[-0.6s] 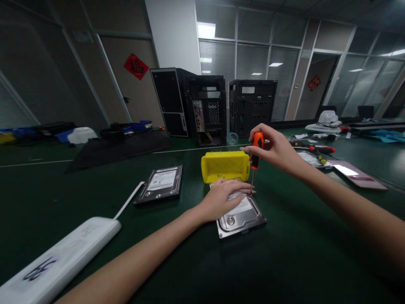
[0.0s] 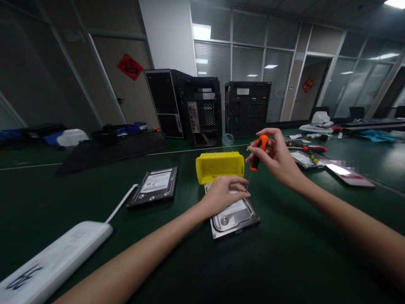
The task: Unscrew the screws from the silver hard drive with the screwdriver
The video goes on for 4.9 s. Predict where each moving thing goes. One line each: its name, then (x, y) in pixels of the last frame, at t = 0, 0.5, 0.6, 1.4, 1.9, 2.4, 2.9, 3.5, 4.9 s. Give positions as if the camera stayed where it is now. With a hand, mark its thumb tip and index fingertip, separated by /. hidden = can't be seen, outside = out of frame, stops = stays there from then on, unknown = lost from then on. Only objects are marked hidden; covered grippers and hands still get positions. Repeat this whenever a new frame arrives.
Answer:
orange and black screwdriver: (255, 164) (255, 164) (254, 164) (254, 163) (254, 163) (250, 163) stops
left hand: (250, 195)/(252, 185) (232, 170)/(243, 176) (226, 169)/(239, 175) (216, 189)/(230, 183) (230, 193)/(240, 189) (236, 202)/(246, 194) (234, 203)/(240, 191) (234, 204)/(243, 194) (233, 204)/(243, 195)
right hand: (254, 150)/(258, 135) (256, 150)/(255, 137) (258, 148)/(253, 134) (257, 148)/(253, 132) (253, 152)/(254, 138) (253, 143)/(243, 132) (238, 148)/(237, 141) (245, 143)/(244, 141) (250, 140)/(244, 135)

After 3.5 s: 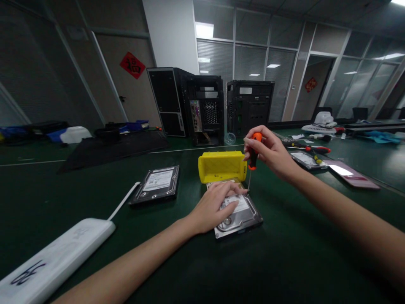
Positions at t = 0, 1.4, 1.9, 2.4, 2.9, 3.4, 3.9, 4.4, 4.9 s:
right hand: (249, 143)/(248, 141) (254, 140)/(248, 134) (249, 144)/(245, 142) (254, 138)/(242, 134) (254, 138)/(247, 135) (249, 146)/(245, 139) (255, 141)/(243, 131) (249, 145)/(246, 137) (258, 141)/(249, 126)

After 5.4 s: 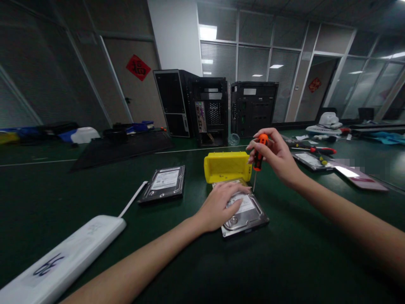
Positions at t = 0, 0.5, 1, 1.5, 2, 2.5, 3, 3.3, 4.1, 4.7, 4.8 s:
right hand: (257, 147)/(256, 139) (265, 138)/(253, 134) (267, 138)/(258, 129) (263, 142)/(252, 131) (254, 149)/(254, 141) (261, 139)/(250, 139) (260, 141)/(257, 134) (265, 137)/(254, 136) (268, 134)/(253, 135) (258, 142)/(258, 135) (262, 140)/(258, 134)

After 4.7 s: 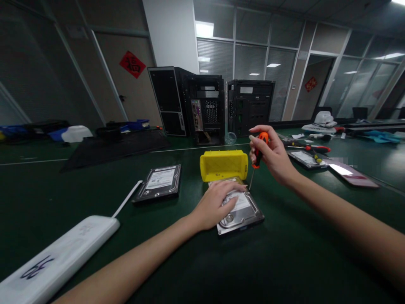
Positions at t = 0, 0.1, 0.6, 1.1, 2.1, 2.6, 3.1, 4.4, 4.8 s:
right hand: (254, 141)/(253, 134) (257, 139)/(253, 132) (255, 140)/(256, 138) (261, 133)/(253, 140) (257, 137)/(254, 142) (263, 133)/(251, 133) (258, 137)/(258, 136) (258, 136)/(246, 137) (256, 138)/(253, 140)

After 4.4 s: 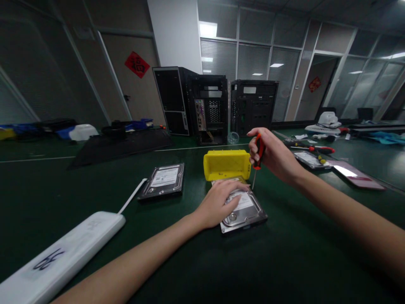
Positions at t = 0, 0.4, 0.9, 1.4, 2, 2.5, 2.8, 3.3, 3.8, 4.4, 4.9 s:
right hand: (262, 135)/(250, 136) (260, 137)/(257, 139) (260, 137)/(258, 136) (261, 135)/(255, 142) (271, 128)/(261, 139) (264, 134)/(264, 137) (269, 131)/(259, 133) (262, 136)/(257, 131) (259, 138)/(256, 137) (266, 134)/(254, 132) (258, 139)/(258, 140)

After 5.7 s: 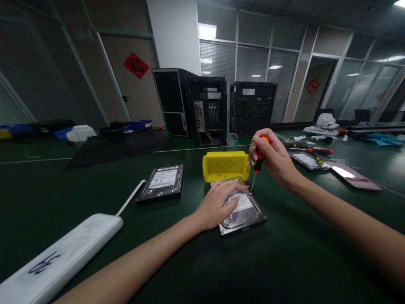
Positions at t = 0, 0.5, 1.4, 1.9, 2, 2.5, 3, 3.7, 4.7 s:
right hand: (258, 141)/(256, 143) (264, 139)/(249, 139) (258, 147)/(244, 137) (249, 157)/(246, 141) (249, 155)/(245, 138) (260, 148)/(243, 138) stops

